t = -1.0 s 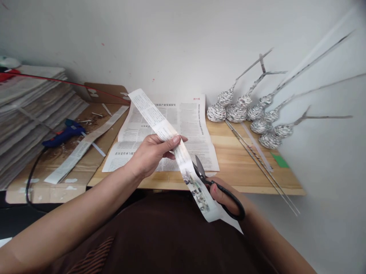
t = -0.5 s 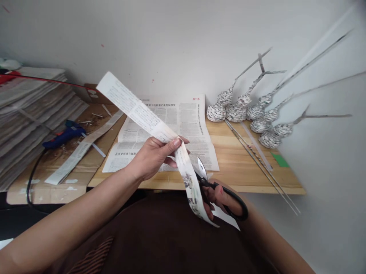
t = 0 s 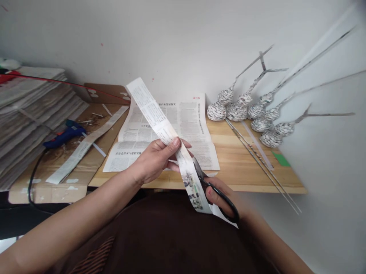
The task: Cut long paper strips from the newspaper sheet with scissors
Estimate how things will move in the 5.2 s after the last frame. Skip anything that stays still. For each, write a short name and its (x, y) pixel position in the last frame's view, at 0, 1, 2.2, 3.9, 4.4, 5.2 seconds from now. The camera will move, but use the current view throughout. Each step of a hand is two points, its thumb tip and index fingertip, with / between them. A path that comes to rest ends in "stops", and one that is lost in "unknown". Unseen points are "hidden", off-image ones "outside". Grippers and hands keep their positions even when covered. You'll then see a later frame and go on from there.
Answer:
left hand: (182, 138)/(189, 147) (179, 140)/(183, 146) (184, 149)/(184, 152) (190, 162)/(191, 144) (189, 162)/(190, 140) (182, 152)/(182, 134)
right hand: (206, 190)/(207, 203) (205, 184)/(199, 201) unknown

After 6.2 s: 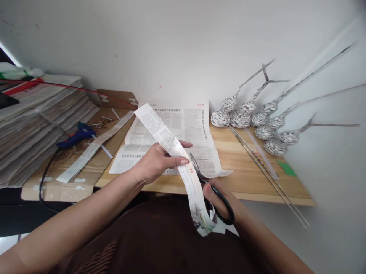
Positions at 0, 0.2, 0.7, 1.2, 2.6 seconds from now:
long newspaper strip with picture: (188, 172) (187, 172) (190, 177) (190, 178) (194, 191)

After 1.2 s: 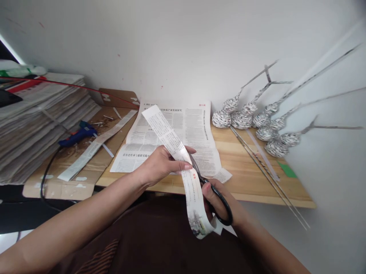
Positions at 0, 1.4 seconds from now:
long newspaper strip with picture: (190, 179) (194, 192)

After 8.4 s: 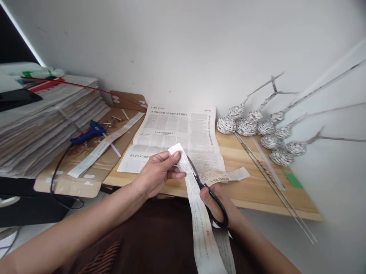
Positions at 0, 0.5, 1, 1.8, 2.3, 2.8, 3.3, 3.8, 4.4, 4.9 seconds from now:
black-handled scissors: (206, 192) (194, 191) (189, 187) (172, 193) (173, 194) (168, 188) (168, 190) (169, 187) (169, 188) (172, 186)
long newspaper strip with picture: (201, 225) (186, 224) (181, 228) (163, 234) (164, 232) (162, 232) (156, 234) (159, 237) (167, 242) (167, 240)
left hand: (183, 154)/(183, 160) (169, 148)/(170, 157) (154, 148)/(156, 157) (134, 145)/(147, 146) (134, 141)/(145, 143) (136, 143)/(148, 144) (134, 146)/(145, 149) (141, 149)/(152, 154) (144, 153)/(152, 161) (149, 153)/(156, 160)
right hand: (199, 189)/(197, 203) (183, 189)/(197, 202) (186, 178)/(179, 202) (159, 191)/(167, 208) (155, 201)/(173, 210) (154, 183)/(171, 200) (154, 184)/(171, 200) (156, 179)/(168, 199) (156, 181)/(170, 198) (161, 181)/(172, 199)

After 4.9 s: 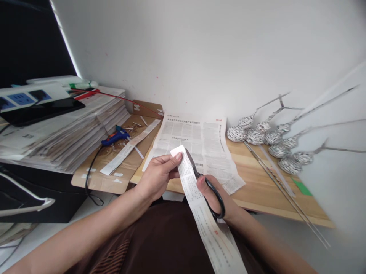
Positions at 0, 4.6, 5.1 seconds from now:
black-handled scissors: (203, 183) (256, 166) (256, 166)
long newspaper strip with picture: (206, 224) (132, 151) (132, 151)
right hand: (197, 177)/(201, 195) (236, 169)/(234, 166) (232, 171)/(231, 168)

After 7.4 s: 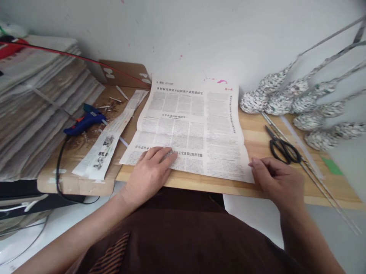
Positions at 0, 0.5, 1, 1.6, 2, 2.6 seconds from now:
left hand: (168, 164)/(177, 155) (169, 166)/(179, 156) (168, 166)/(179, 156) (170, 165)/(178, 157) (163, 160)/(169, 157) (153, 146)/(147, 147)

